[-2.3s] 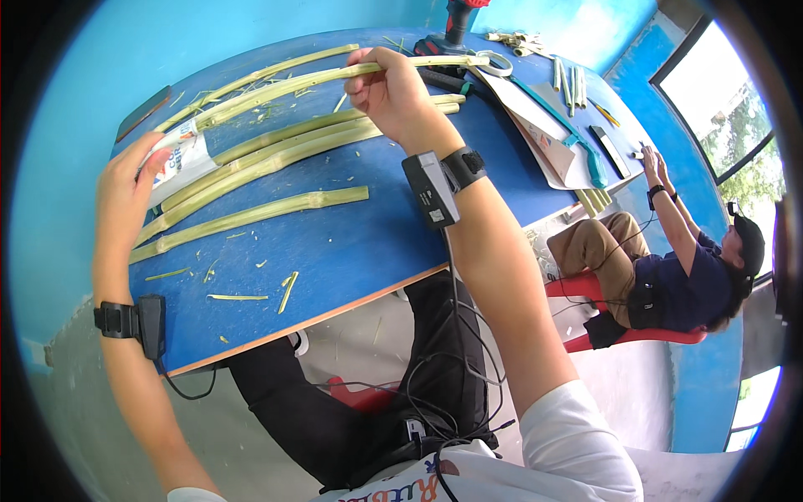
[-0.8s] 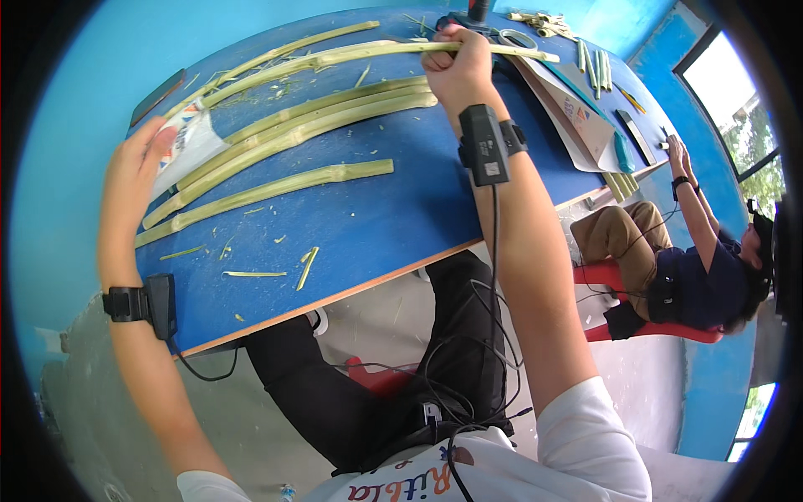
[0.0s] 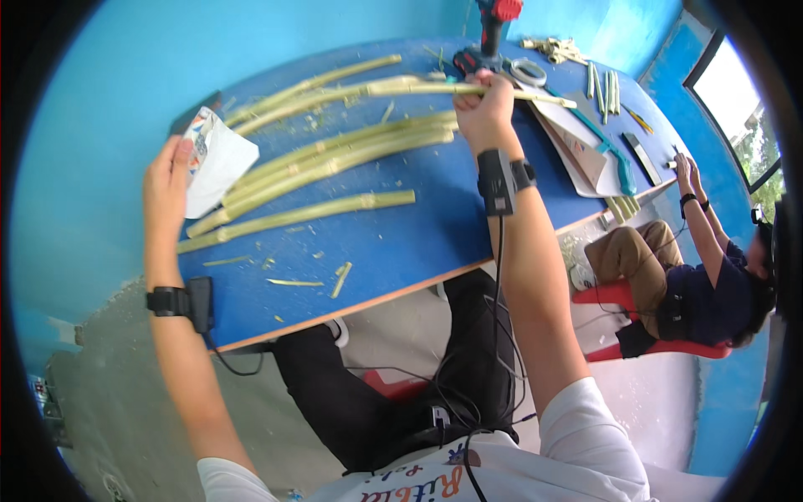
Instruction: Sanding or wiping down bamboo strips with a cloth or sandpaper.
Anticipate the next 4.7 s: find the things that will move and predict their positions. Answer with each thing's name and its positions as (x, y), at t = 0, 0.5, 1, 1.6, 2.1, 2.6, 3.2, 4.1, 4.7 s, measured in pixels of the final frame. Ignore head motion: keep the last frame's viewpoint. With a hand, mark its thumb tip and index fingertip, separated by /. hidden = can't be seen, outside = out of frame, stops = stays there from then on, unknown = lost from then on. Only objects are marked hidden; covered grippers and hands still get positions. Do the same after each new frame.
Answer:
white printed sandpaper sheet: (216, 158) (154, 183) (148, 213) (412, 213) (444, 158) (387, 125) (361, 81) (326, 153) (354, 138)
thin bamboo stick: (401, 88) (430, 162) (357, 188) (296, 236) (356, 194) (326, 181) (312, 151) (276, 170) (307, 181)
left hand: (187, 140)/(187, 153) (122, 188)/(127, 184) (130, 237)/(122, 217) (391, 215)/(396, 200) (336, 208)/(335, 192) (320, 188)/(319, 178) (297, 166)/(291, 158) (280, 175)/(274, 170) (306, 191)/(298, 184)
right hand: (479, 76)/(483, 78) (483, 131)/(480, 134) (457, 153)/(436, 169) (429, 206)/(385, 175) (504, 184)/(468, 145) (445, 122)/(400, 108) (414, 97)/(372, 65) (388, 150)/(347, 133) (407, 142)/(370, 131)

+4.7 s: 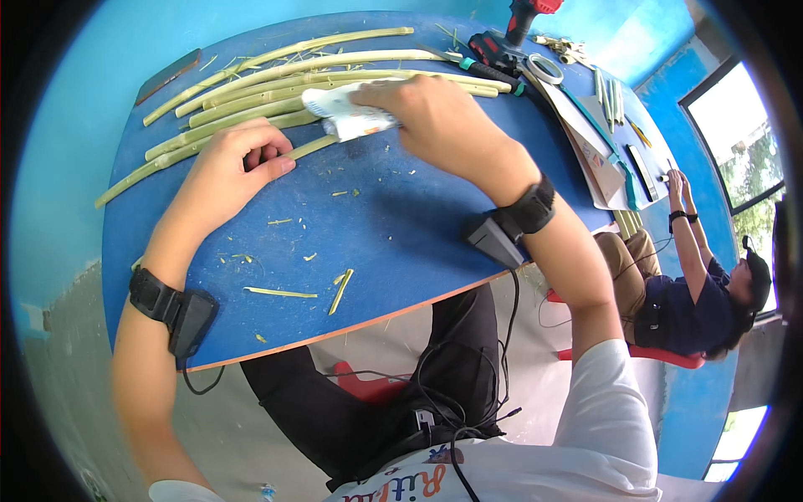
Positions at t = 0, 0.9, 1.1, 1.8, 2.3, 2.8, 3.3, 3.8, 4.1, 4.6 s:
white printed sandpaper sheet: (351, 109) (376, 115) (389, 116) (364, 126) (370, 122) (365, 125) (353, 129) (362, 67) (330, 75) (342, 65)
thin bamboo stick: (296, 153) (303, 152) (300, 155) (301, 153) (301, 154) (301, 150) (294, 149) (285, 129) (277, 90) (256, 87)
left hand: (292, 164)/(284, 156) (318, 157)/(323, 140) (313, 161)/(320, 145) (308, 160)/(310, 147) (315, 158)/(314, 146) (311, 156)/(312, 145) (300, 155)/(299, 146) (262, 138)/(259, 127) (245, 110)/(246, 97) (246, 100)/(246, 87)
right hand: (409, 121)/(370, 104) (417, 142)/(377, 116) (437, 142)/(394, 113) (414, 156)/(364, 125) (419, 151)/(373, 123) (403, 149)/(368, 126) (400, 153)/(358, 130) (403, 90)/(359, 57) (384, 91)/(333, 62) (380, 93)/(343, 65)

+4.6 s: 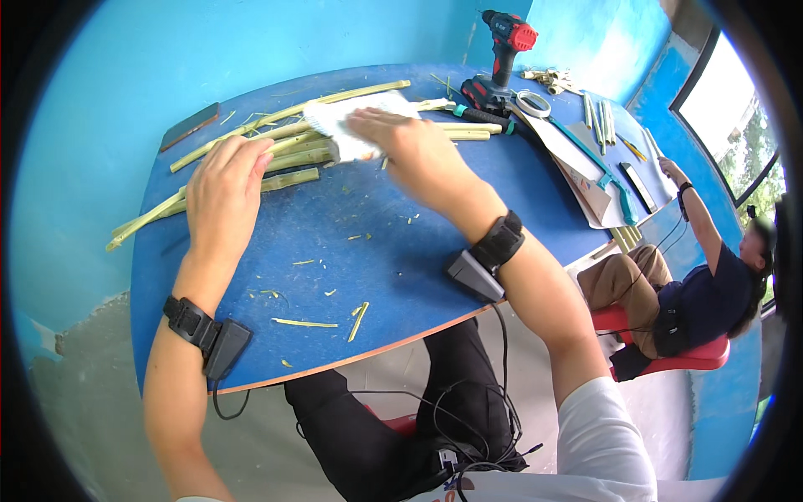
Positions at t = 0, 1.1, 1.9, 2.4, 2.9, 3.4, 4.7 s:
white printed sandpaper sheet: (354, 124) (388, 125) (383, 120) (376, 128) (364, 135) (342, 148) (348, 163)
thin bamboo stick: (279, 146) (298, 167) (297, 161) (292, 166) (290, 170) (280, 169) (306, 179)
left hand: (268, 158)/(267, 146) (284, 178)/(269, 183) (278, 170)/(265, 186) (280, 177)/(266, 176) (279, 177)/(270, 175) (276, 173)/(264, 169) (296, 189)/(283, 186)
right hand: (391, 149)/(355, 124) (413, 148)/(398, 138) (419, 143)/(386, 122) (415, 148)/(383, 128) (401, 152)/(377, 137) (390, 165)/(346, 147) (404, 174)/(347, 156)

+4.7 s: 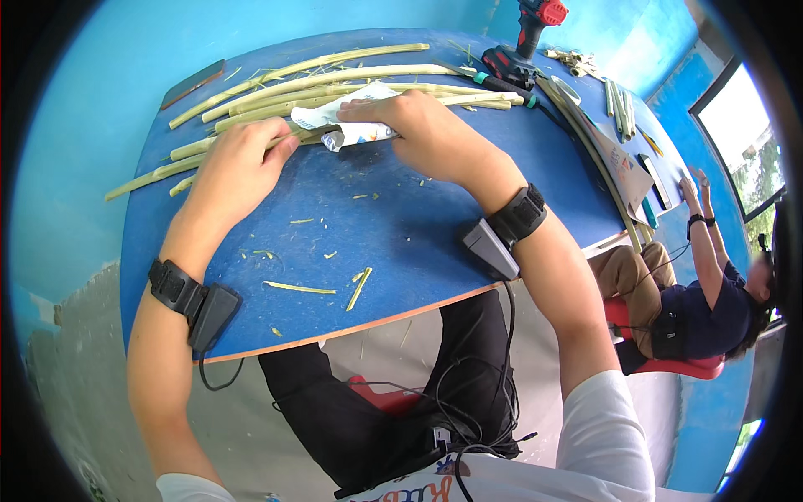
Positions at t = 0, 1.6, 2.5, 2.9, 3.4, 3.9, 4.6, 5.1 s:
white printed sandpaper sheet: (349, 118) (363, 101) (421, 61) (438, 73) (396, 96) (359, 107) (418, 95) (419, 94)
thin bamboo stick: (306, 133) (315, 129) (324, 117) (328, 114) (319, 121) (312, 124) (327, 118) (329, 120)
left hand: (294, 143)/(282, 140) (291, 140)/(285, 147) (285, 126)/(261, 152) (290, 134)/(251, 165) (281, 135)/(238, 163) (276, 141)/(235, 167) (283, 134)/(244, 164) (289, 136)/(244, 167)
right hand: (408, 132)/(348, 111) (413, 115)/(377, 96) (461, 83)/(440, 56) (468, 104)/(447, 76) (442, 120)/(405, 95) (407, 125)/(374, 106) (450, 119)/(418, 98) (455, 116)/(425, 93)

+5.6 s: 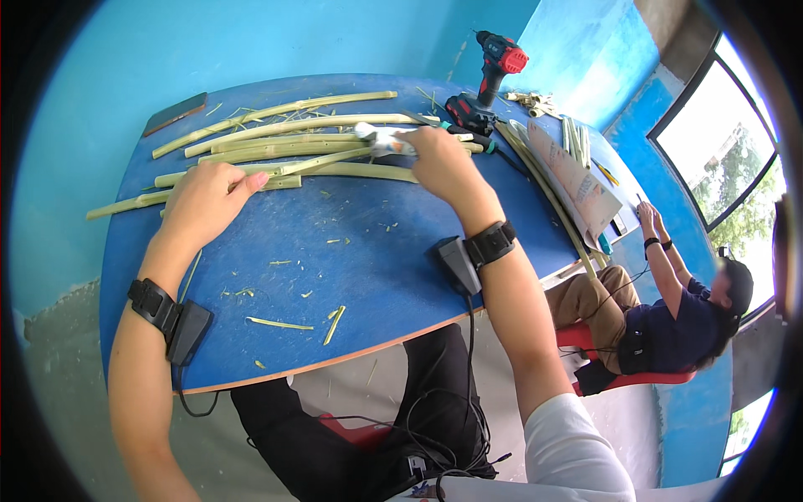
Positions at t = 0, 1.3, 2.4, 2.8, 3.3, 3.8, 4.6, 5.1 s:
white printed sandpaper sheet: (386, 141) (364, 153) (335, 169) (398, 155) (403, 154) (396, 160) (412, 157) (418, 158)
thin bamboo stick: (304, 164) (303, 170) (285, 188) (304, 183) (297, 187) (292, 189) (305, 185) (298, 186)
left hand: (269, 178)/(225, 206) (267, 184)/(227, 205) (254, 206)/(221, 227) (262, 201)/(227, 223) (259, 204)/(225, 225) (255, 200)/(229, 221) (262, 198)/(232, 218) (254, 199)/(222, 218)
right hand: (420, 162)/(391, 138) (395, 174)/(367, 151) (366, 197)/(342, 178) (400, 179)/(387, 162) (405, 182)/(392, 166) (411, 181)/(395, 161) (425, 184)/(405, 168) (432, 185)/(418, 169)

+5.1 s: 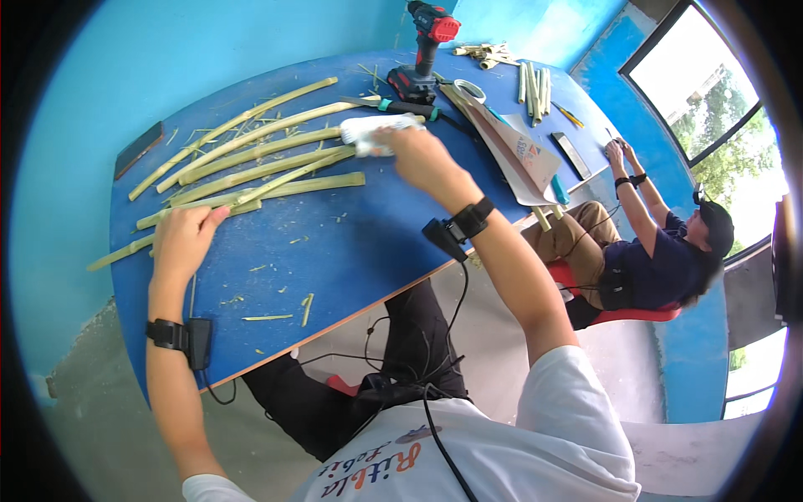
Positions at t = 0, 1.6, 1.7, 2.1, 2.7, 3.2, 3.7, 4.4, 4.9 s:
white printed sandpaper sheet: (376, 133) (387, 162) (384, 161) (366, 166) (399, 182) (358, 119) (291, 172) (302, 163) (293, 163)
thin bamboo stick: (270, 186) (111, 163) (107, 172) (207, 144) (278, 193) (254, 183) (280, 179) (284, 176) (275, 179)
right hand: (394, 155)/(379, 143) (427, 188)/(384, 151) (420, 185)/(376, 146) (403, 189)/(365, 154) (441, 207)/(403, 173) (402, 142)/(364, 110) (324, 183)/(293, 166) (346, 173)/(314, 160) (331, 179)/(304, 160)

